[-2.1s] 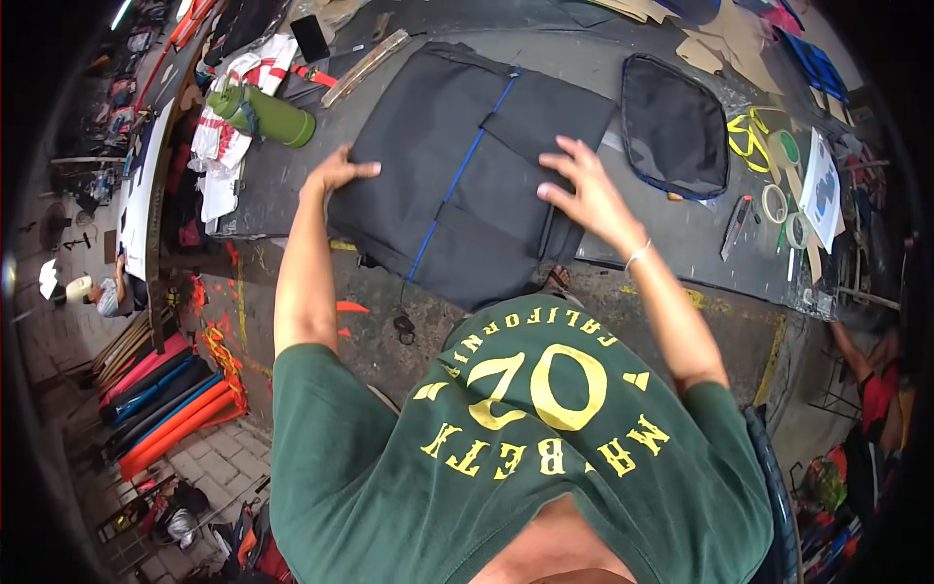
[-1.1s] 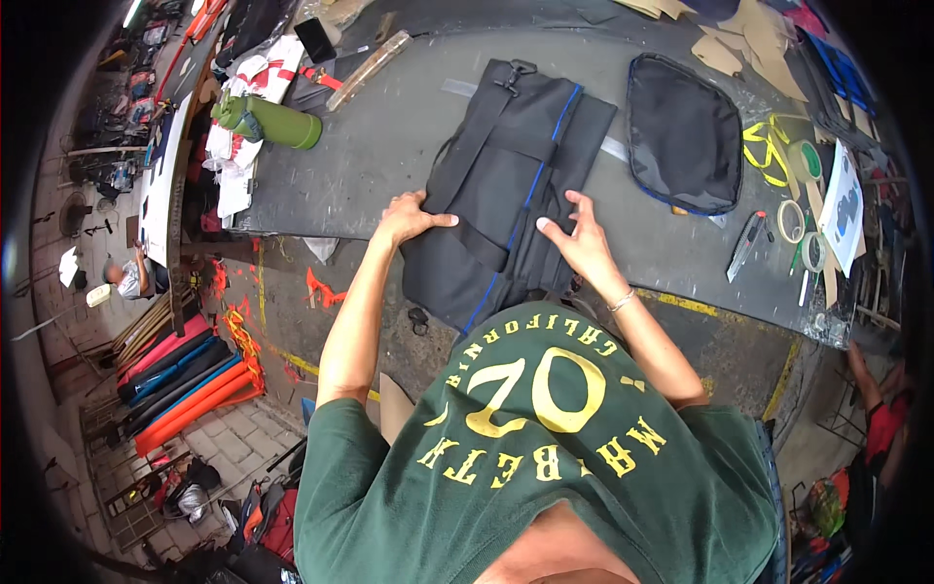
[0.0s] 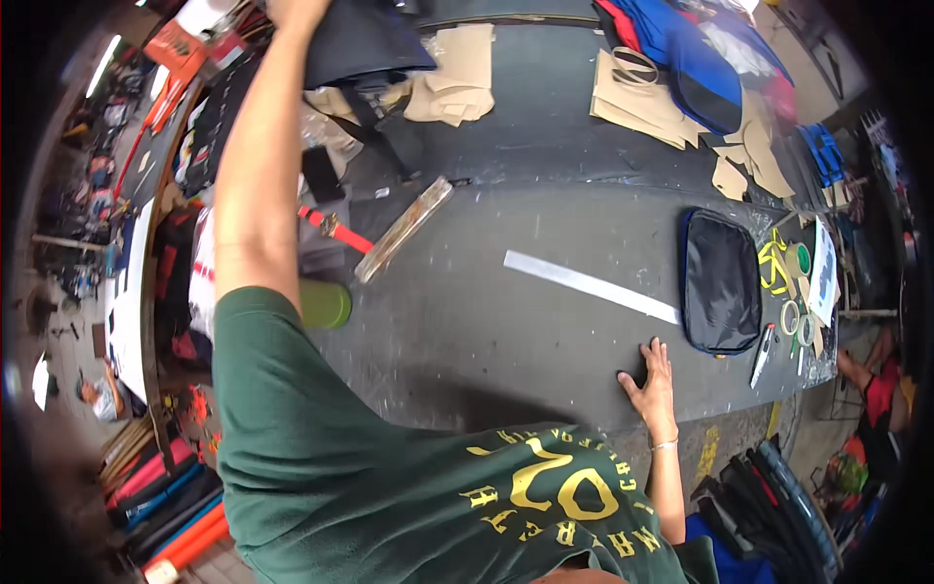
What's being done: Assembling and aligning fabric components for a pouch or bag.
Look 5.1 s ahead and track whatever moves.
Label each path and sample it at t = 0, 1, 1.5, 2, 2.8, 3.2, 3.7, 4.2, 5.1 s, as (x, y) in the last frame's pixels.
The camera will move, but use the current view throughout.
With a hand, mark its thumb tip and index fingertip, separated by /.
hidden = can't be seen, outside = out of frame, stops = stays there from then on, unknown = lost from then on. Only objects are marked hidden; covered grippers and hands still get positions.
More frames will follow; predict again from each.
large black and blue fabric bag: (365, 41) (341, 81) stops
black and blue pouch panel with blue edging: (721, 280) (721, 280) (721, 280) (721, 280) (712, 272) (689, 313) (658, 349) (452, 510) (279, 432)
long black fabric strip: hidden hidden hidden hidden (706, 328) (499, 373) (387, 521) (329, 501) (218, 443)
red and silver utility knife: (762, 355) (762, 355) (762, 355) (765, 352) (787, 359) stops
left hand: outside (481, 153)/(477, 135) (581, 270)/(577, 238) (639, 293)/(641, 262) (716, 317)/(716, 319) (425, 367)/(431, 368) (330, 546)/(328, 540) (398, 506)/(380, 495) (149, 418)/(156, 410)
right hand: (630, 379)/(652, 348) (627, 361)/(647, 340) (616, 366)/(642, 338) (749, 378)/(752, 375) (733, 328)/(733, 316) (754, 302)/(748, 285) (719, 318)/(709, 300) (429, 507)/(420, 500) (253, 414)/(261, 407)

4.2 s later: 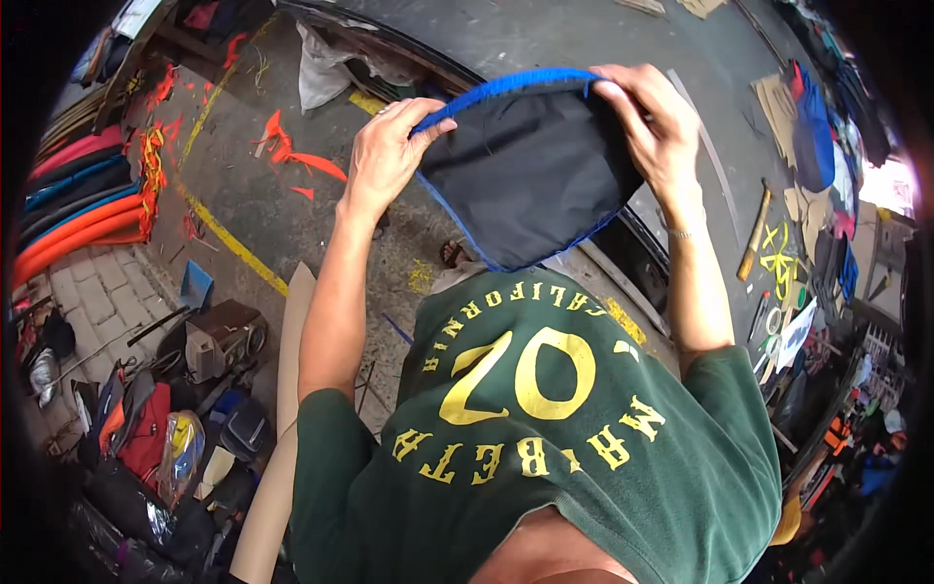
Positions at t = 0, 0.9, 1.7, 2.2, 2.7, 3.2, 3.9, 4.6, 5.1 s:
black and blue pouch panel with blue edging: (525, 168) (353, 4) (448, 103) (432, 94) (449, 91) (438, 234) (643, 355) (759, 245) (763, 198)
long black fabric strip: (273, 159) (227, 17) outside outside outside hidden hidden hidden hidden
right hand: (610, 87)/(611, 72) outside (499, 103)/(509, 114) (476, 120)/(481, 122) (481, 134)/(490, 134) (497, 283)/(508, 286) (628, 347)/(646, 356) (753, 268)/(754, 263) (760, 184)/(780, 173)

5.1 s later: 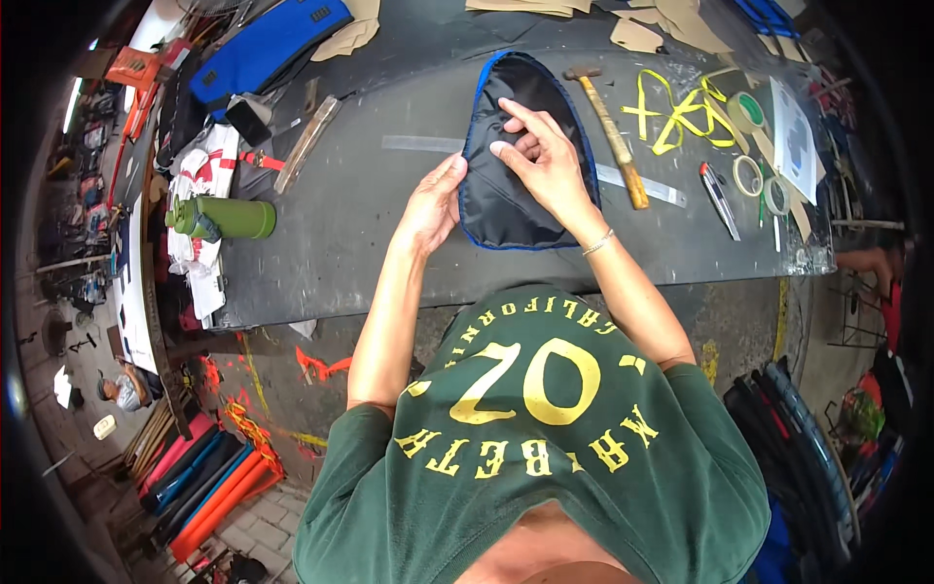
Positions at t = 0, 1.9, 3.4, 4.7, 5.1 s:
black and blue pouch panel with blue edging: (525, 153) (476, 185) (476, 185) (485, 185) (486, 180)
left hand: (463, 157)/(485, 151) (467, 224)/(484, 211) (479, 251)/(472, 254) (437, 234)/(441, 210) (440, 236)/(440, 210)
right hand: (501, 150)/(504, 106) (739, 323)/(747, 309) (514, 253)/(509, 248) (477, 247)/(472, 236) (562, 217)/(561, 214)

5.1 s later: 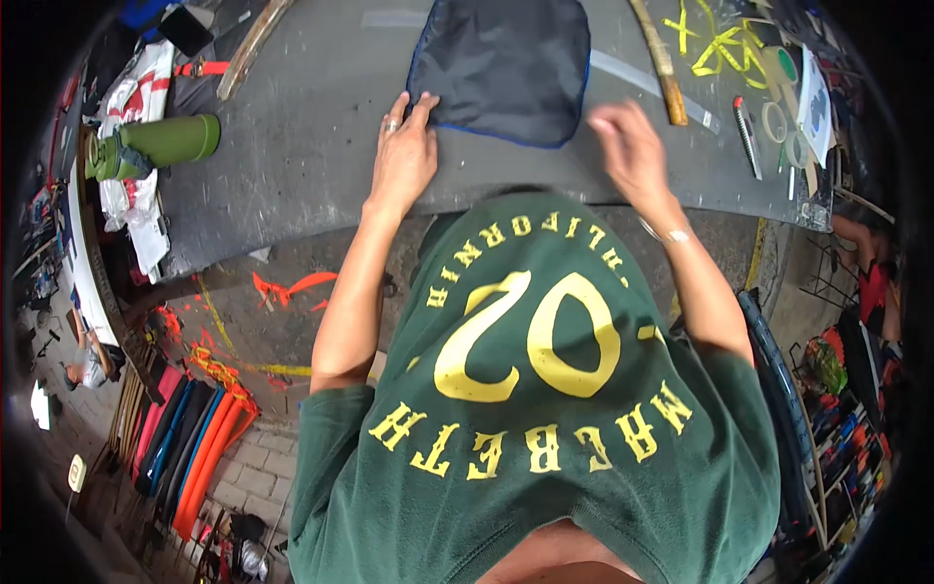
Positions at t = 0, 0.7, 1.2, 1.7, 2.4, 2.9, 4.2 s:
black and blue pouch panel with blue edging: (501, 66) (502, 58) (533, 27) outside outside outside (586, 41)
left hand: (437, 129)/(438, 99) outside (624, 47)/outside outside (635, 59)/(627, 14) (638, 60)/(643, 7) (610, 23)/outside
right hand: (604, 120)/(601, 117) (594, 73)/(608, 59) (601, 55)/(621, 38) (602, 39)/(621, 7) (728, 44)/(737, 39) (677, 46)/(677, 38) (651, 12)/outside

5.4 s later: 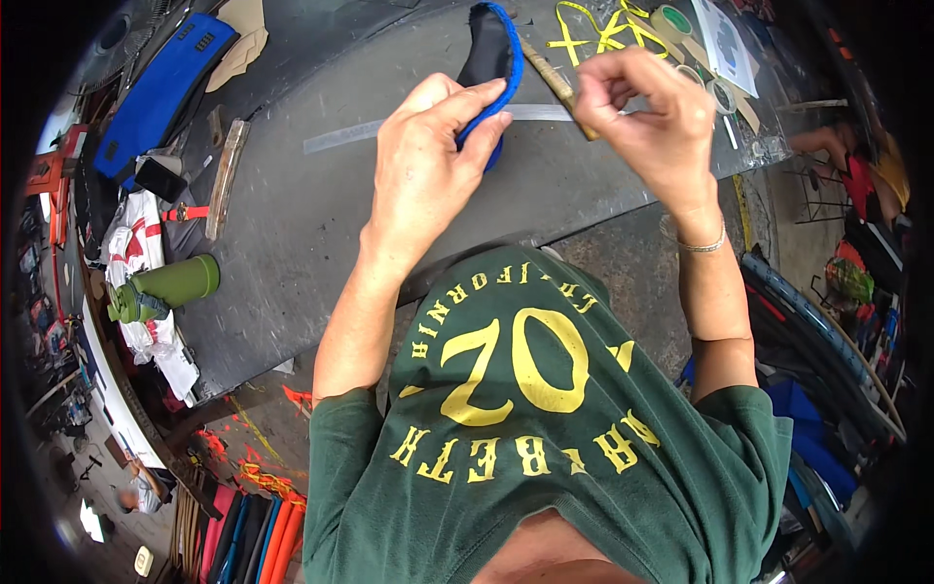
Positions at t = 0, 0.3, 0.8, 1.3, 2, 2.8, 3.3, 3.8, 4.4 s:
black and blue pouch panel with blue edging: (490, 80) (469, 129) (481, 149) (506, 137) (483, 153) (474, 152) (486, 182) (484, 196) (482, 203)
left hand: (503, 122)/(503, 86) (472, 123)/(469, 82) (516, 146)/(503, 111) (533, 155)/(527, 121) (505, 147)/(500, 105) (470, 137)/(471, 104) (462, 156)/(458, 128) (486, 166)/(479, 133) (494, 177)/(489, 141)
right hand: (592, 81)/(595, 79) (558, 89)/(557, 55) (547, 122)/(534, 90) (571, 120)/(569, 110) (537, 106)/(531, 91) (645, 57)/(646, 56) (521, 135)/(515, 98) (530, 133)/(528, 119) (534, 149)/(527, 136)

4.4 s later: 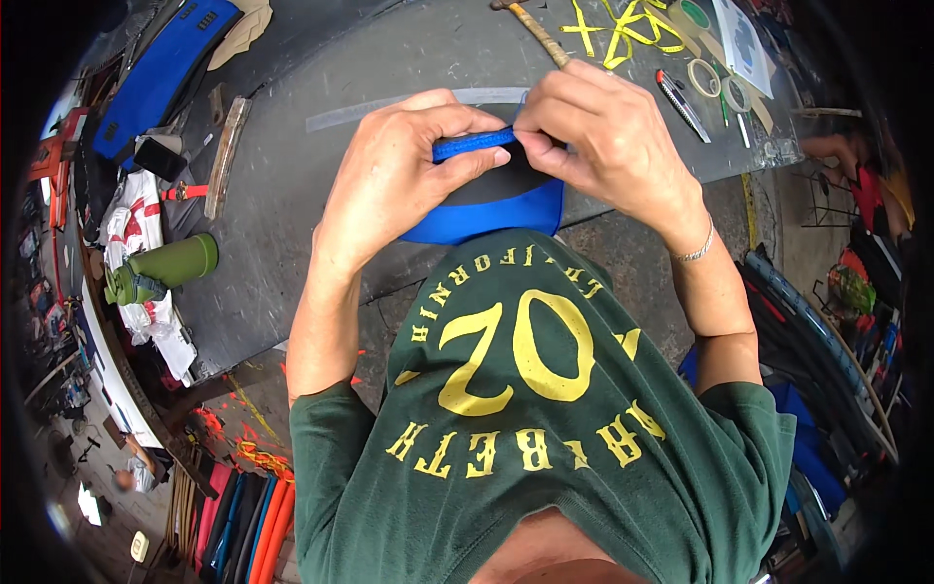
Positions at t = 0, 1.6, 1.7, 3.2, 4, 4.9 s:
black and blue pouch panel with blue edging: (489, 187) (453, 188) (455, 188) (452, 199) (416, 210) (436, 127)
left hand: (502, 161)/(498, 123) (456, 141)/(449, 110) (454, 145)/(448, 118) (447, 137)/(435, 94) (351, 154)/(353, 140) (391, 23)/(389, 5)
right hand: (545, 134)/(538, 120) (486, 134)/(484, 94) (496, 125)/(493, 95) (526, 113)/(510, 101) (507, 160)/(505, 153) (564, 111)/(564, 95)

